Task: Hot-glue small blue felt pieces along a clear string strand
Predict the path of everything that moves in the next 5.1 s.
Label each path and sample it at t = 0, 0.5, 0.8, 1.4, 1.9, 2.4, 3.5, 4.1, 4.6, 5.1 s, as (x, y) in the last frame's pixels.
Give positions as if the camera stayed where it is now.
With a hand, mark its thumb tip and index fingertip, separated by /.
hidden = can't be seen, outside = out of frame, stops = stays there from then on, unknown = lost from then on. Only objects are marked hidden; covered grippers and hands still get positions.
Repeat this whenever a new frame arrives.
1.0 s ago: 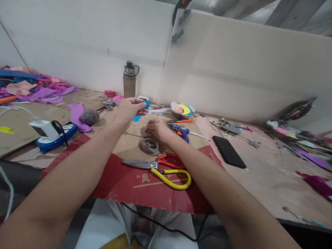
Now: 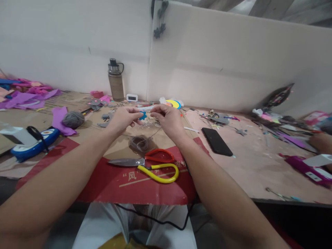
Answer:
small blue felt star: (143, 116) (145, 117) (146, 118) (147, 119) (147, 120) (147, 121) stops
left hand: (145, 114)/(143, 114) (147, 116)/(145, 116) (148, 117)/(146, 117) (148, 118)/(148, 119) (150, 119)/(150, 119) (149, 119)/(149, 121) (149, 119)/(149, 121) (148, 121)/(148, 122) (147, 120)/(148, 122) (146, 119)/(146, 120)
right hand: (152, 113)/(152, 112) (151, 114)/(151, 116) (152, 114)/(150, 117) (152, 115)/(149, 118) stops

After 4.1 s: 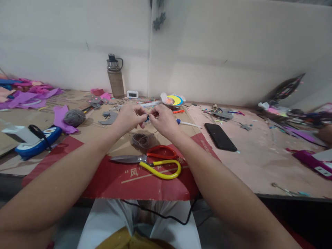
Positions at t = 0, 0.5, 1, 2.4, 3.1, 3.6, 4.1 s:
blue hot glue gun: (178, 121) (178, 121) (178, 121) (178, 121) (178, 121) (171, 121) (176, 104)
small blue felt star: (147, 118) (146, 118) (146, 118) (145, 119) (139, 113) (140, 112) (138, 112)
left hand: (148, 117)/(149, 119) (148, 116)/(148, 118) (147, 115)/(146, 116) (146, 115)/(146, 117) (139, 109)/(137, 111) (141, 110)/(139, 110) (138, 108)/(136, 111)
right hand: (151, 114)/(150, 117) (151, 114)/(149, 115) (150, 114)/(150, 116) (151, 114)/(149, 116) (152, 114)/(152, 119) (173, 129)/(174, 130) (175, 114)/(174, 115)

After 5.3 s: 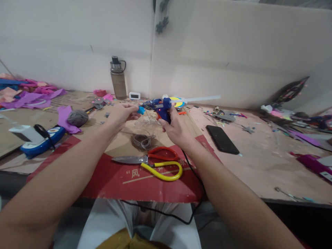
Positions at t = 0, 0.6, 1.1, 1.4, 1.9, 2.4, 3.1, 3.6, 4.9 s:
blue hot glue gun: (161, 107) (161, 107) (161, 106) (162, 107) (162, 106) (162, 106) (164, 106) (169, 103) (161, 108)
right hand: (160, 119)/(160, 103) (160, 119)/(161, 102) (160, 119)/(160, 104) (161, 119)/(161, 104) (161, 119)/(161, 104) (161, 119)/(161, 104) (161, 118)/(161, 104) (165, 114)/(168, 110) (162, 120)/(161, 107)

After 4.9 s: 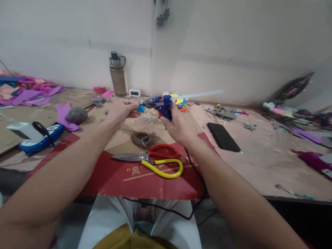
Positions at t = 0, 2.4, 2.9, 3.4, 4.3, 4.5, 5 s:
blue hot glue gun: (162, 104) (170, 101) (176, 122) (185, 121) stops
small blue felt star: (141, 109) (138, 105) (148, 111) (153, 118) stops
left hand: (140, 105)/(139, 106) (136, 102)/(135, 104) (148, 109)/(147, 110) (153, 116)/(154, 116) (160, 117)/(158, 117) (161, 117)/(158, 118) (156, 115)/(153, 116)
right hand: (162, 117)/(161, 104) (167, 113)/(167, 109) (176, 117)/(177, 118) (157, 113)/(158, 112) (158, 110)/(159, 115) stops

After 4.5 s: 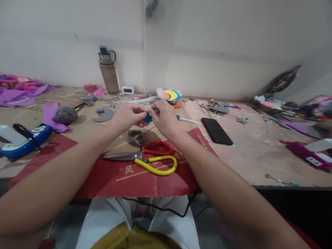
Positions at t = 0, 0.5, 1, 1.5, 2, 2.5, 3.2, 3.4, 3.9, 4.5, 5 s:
left hand: (153, 114)/(151, 115) (148, 112)/(145, 113) (150, 111)/(148, 113) (149, 111)/(147, 113) (148, 109)/(145, 111) (147, 109)/(145, 111) (147, 110)/(145, 111) (148, 111)/(146, 112) (148, 109)/(146, 111) (147, 108)/(147, 111) (148, 115)/(149, 116)

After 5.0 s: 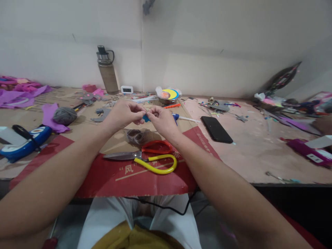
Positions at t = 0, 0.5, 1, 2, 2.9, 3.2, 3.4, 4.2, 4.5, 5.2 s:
blue hot glue gun: (175, 117) (175, 117) (175, 117) (175, 117) (167, 115) (173, 102) (166, 89) (148, 99) stops
small blue felt star: (146, 118) (144, 117) (145, 115) (141, 106) (136, 102) (134, 101) (132, 101) (132, 103) stops
left hand: (147, 114)/(148, 115) (145, 112)/(143, 115) (146, 111)/(145, 114) (139, 102)/(138, 106) (132, 99)/(131, 102) stops
right hand: (147, 113)/(148, 117) (145, 114)/(146, 116) (146, 112)/(148, 115) (144, 114)/(146, 119) (166, 122)/(167, 123) (169, 112)/(169, 110) (164, 108)/(164, 97) (150, 113)/(148, 101) (150, 114)/(147, 104) (149, 114)/(147, 104)

